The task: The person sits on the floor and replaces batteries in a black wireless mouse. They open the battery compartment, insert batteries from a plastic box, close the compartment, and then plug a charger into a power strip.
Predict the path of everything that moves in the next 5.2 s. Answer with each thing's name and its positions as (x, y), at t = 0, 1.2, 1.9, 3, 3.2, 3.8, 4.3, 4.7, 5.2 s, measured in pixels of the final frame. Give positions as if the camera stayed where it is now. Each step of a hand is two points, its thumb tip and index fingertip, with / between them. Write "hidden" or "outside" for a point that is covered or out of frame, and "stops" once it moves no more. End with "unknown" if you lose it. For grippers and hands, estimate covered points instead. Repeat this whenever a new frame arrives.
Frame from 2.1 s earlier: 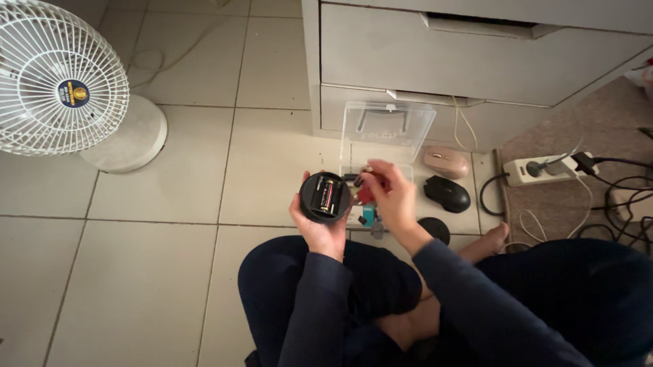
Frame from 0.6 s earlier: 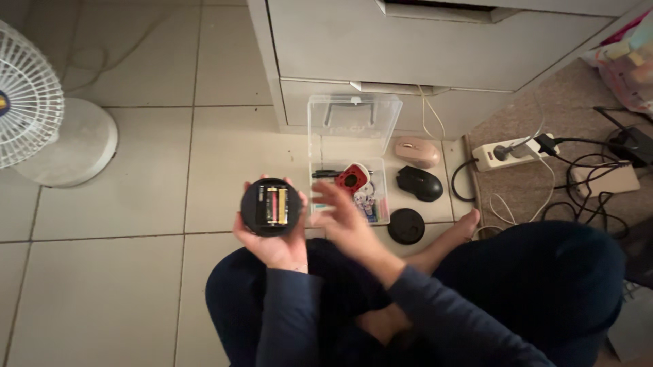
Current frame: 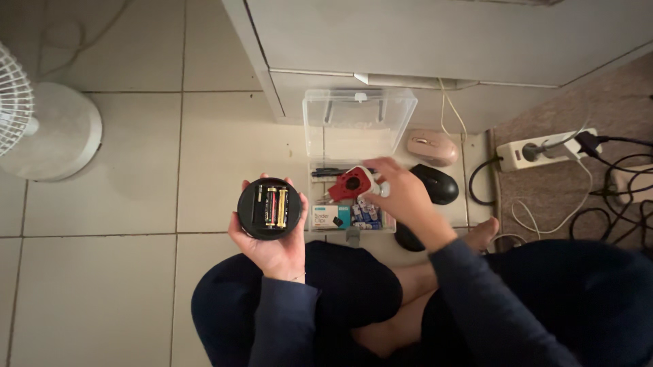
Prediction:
round black device body: (269, 208) (275, 207) (276, 205) (277, 202) (278, 205) (286, 203) (285, 206) (293, 204) (313, 211)
black and gold battery: (283, 207) (287, 208) (287, 206) (289, 203) (290, 205) (299, 202) (298, 206) (307, 205) (326, 215)
red and white correction tape: (352, 183) (399, 138) (358, 178) (354, 180) (338, 199) stops
left hand: (232, 213)/(244, 181) (237, 213)/(254, 181) (239, 208)/(256, 177) (241, 207)/(258, 176) (241, 208)/(258, 177) (252, 207)/(266, 180) (252, 210)/(266, 183) (259, 203)/(277, 176) (277, 204)/(302, 178)
right hand: (367, 198)/(367, 164) (400, 164)/(417, 126) (384, 185)/(366, 157) (373, 206)/(371, 201) (379, 216)/(382, 217) (358, 215)/(372, 221) (360, 228)/(377, 228) (371, 220)/(361, 211) (376, 213)/(357, 211)

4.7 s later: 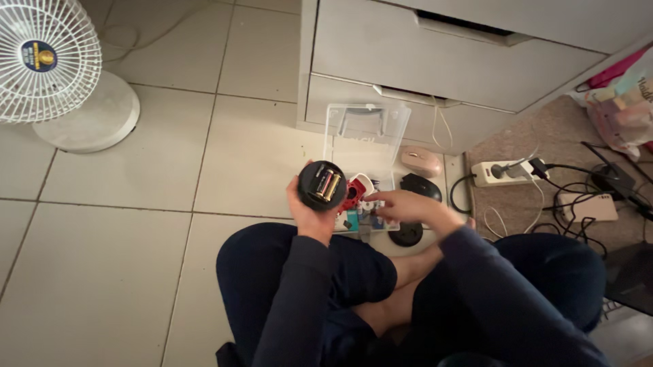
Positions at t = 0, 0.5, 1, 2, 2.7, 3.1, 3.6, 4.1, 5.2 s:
round black device body: (321, 185) (339, 189) (341, 193) (349, 193) (352, 199) (396, 217) (413, 221) (418, 219) (440, 234)
round black cover: (406, 232) hidden hidden hidden (417, 211) (430, 221) (436, 224) (437, 221) (469, 240)
black and gold battery: (333, 187) (349, 194) (351, 202) hidden (362, 203) hidden hidden hidden hidden
black and gold battery: hidden (392, 203) (357, 182) (348, 187) (352, 192) hidden hidden hidden hidden
left hand: (294, 178)/(311, 160) (311, 179)/(334, 162) (320, 177)/(343, 166) (327, 177)/(351, 167) (329, 184)/(348, 170) (390, 196)/(402, 189) (419, 201)/(417, 190) (421, 200)/(421, 191) (436, 228)/(441, 200)
right hand: (380, 213)/(371, 207) (395, 191)/(378, 189) (355, 190)/(351, 176) (355, 190)/(367, 159) (404, 223)/(422, 191) (415, 252)/(425, 194) (423, 257)/(437, 193) (425, 254)/(437, 189) (443, 275)/(475, 204)

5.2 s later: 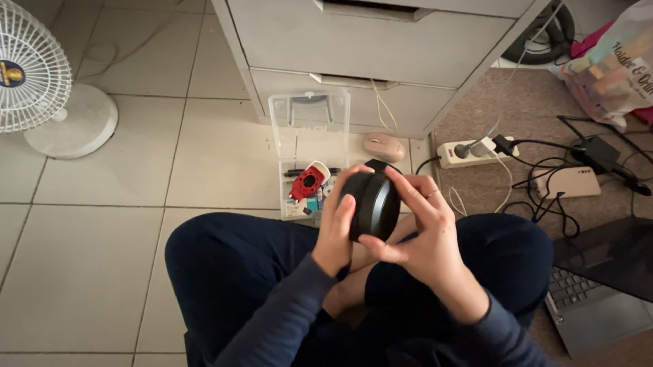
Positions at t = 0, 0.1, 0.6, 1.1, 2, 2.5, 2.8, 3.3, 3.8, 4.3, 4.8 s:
round black device body: (359, 204) (357, 208) (361, 206) (363, 209) (351, 209) (358, 198) (353, 217) (343, 196) (354, 203) (356, 202) (360, 200)
round black cover: (382, 207) (379, 210) (383, 208) (382, 206) (375, 207) (375, 197) (381, 218) (447, 179) (376, 202) stops
left hand: (348, 197)/(365, 172) (347, 191)/(367, 176) (379, 211)/(365, 173) (361, 191)/(370, 173) (347, 171)/(373, 200) (348, 182)/(362, 180) (353, 176)/(368, 205) (313, 170)/(352, 179) (343, 178)/(367, 185) (350, 181)/(363, 179) (356, 179)/(366, 181)
right hand: (364, 242)/(388, 172) (366, 244)/(381, 172) (390, 201)/(372, 197) (382, 226)/(380, 175) (369, 245)/(367, 175) (369, 232)/(371, 165) (384, 250)/(371, 195) (446, 218)/(455, 134) (372, 240)/(373, 172) (371, 238)/(375, 167) (373, 231)/(377, 164)

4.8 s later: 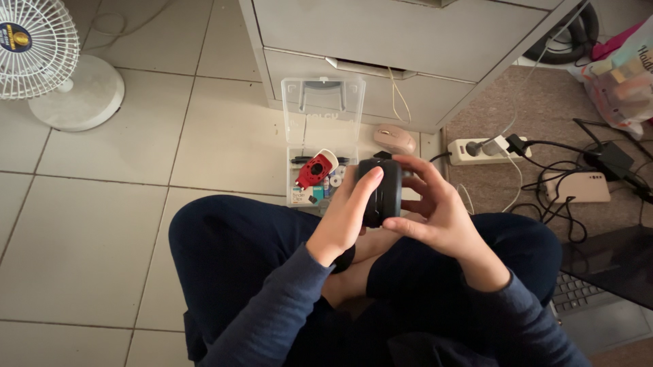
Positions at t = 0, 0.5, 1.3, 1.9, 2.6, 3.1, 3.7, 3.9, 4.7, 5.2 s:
round black device body: (373, 195) (373, 193) (379, 184) (390, 218) (366, 207) (392, 223) (390, 209) (397, 206) (396, 215) (396, 213)
round black cover: (392, 193) (391, 191) (392, 195) (389, 200) (390, 209) (412, 226) (415, 211) (425, 210) (423, 213) (419, 212)
left hand: (371, 172)/(379, 175) (373, 167)/(381, 171) (392, 214)/(374, 158) (413, 236)/(372, 188) (368, 225)/(368, 166) (375, 203)/(397, 194) (387, 197)/(389, 177) (403, 206)/(398, 180) (381, 191)/(393, 184) (388, 193)/(395, 184)
right hand: (386, 227)/(394, 158) (385, 229)/(393, 155) (439, 181)/(408, 156) (442, 191)/(404, 181) (405, 195)/(395, 168) (393, 253)/(413, 187) (412, 233)/(411, 175) (419, 234)/(421, 177) (413, 243)/(420, 180) (410, 240)/(415, 178)

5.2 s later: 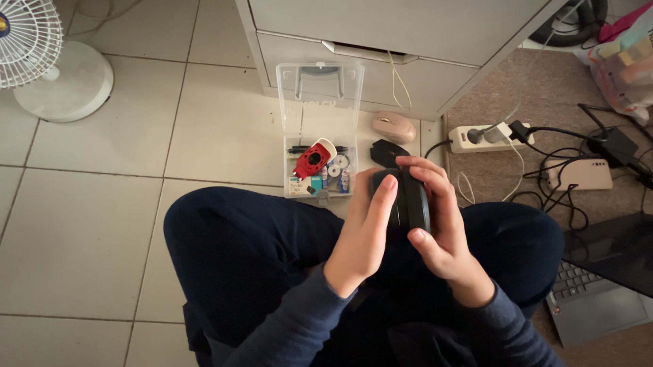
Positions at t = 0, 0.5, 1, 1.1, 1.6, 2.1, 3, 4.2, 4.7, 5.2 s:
round black device body: (394, 204) (392, 205) (391, 207) (391, 208) (386, 212) (381, 202) (387, 206) (384, 199) (380, 195) (371, 190)
round black cover: (417, 203) (417, 203) (411, 206) (412, 207) (406, 215) (407, 202) (406, 202) (407, 203) (401, 198) (390, 196)
left hand: (385, 183)/(392, 173) (390, 186)/(391, 176) (384, 179)/(394, 175) (387, 179)/(398, 179) (383, 172)/(408, 184) (371, 166)/(395, 174) (383, 177)/(387, 181) (390, 187)/(391, 171) (382, 183)/(381, 167) (379, 193)/(370, 169)
right hand: (409, 232)/(413, 167) (407, 219)/(413, 163) (403, 251)/(409, 169) (405, 254)/(412, 174) (406, 244)/(410, 203) (399, 243)/(408, 172) (399, 240)/(401, 170) (394, 245)/(408, 167) (382, 238)/(398, 165) (369, 218)/(385, 158)

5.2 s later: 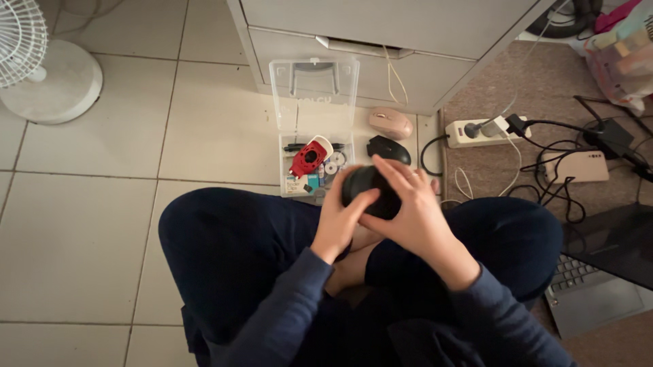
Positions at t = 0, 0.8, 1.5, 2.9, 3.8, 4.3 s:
round black device body: (365, 191) (360, 202) (371, 195) (383, 191) stops
red and white correction tape: (311, 156) (311, 156) (311, 156) (319, 160) (308, 135) (308, 135)
clear plastic storage box: (316, 162) (316, 162) (316, 162) (327, 166) (319, 143) (319, 143)
left hand: (375, 193)/(366, 169) (346, 180)/(362, 178) (348, 169)/(361, 164) (307, 173)/(283, 161) (303, 163)/(284, 136) (384, 210)/(381, 178)
right hand: (366, 219)/(380, 158) (350, 237)/(373, 170) (366, 195)/(371, 166) (353, 193)/(355, 190) (365, 174)/(368, 165) (390, 188)/(389, 179)

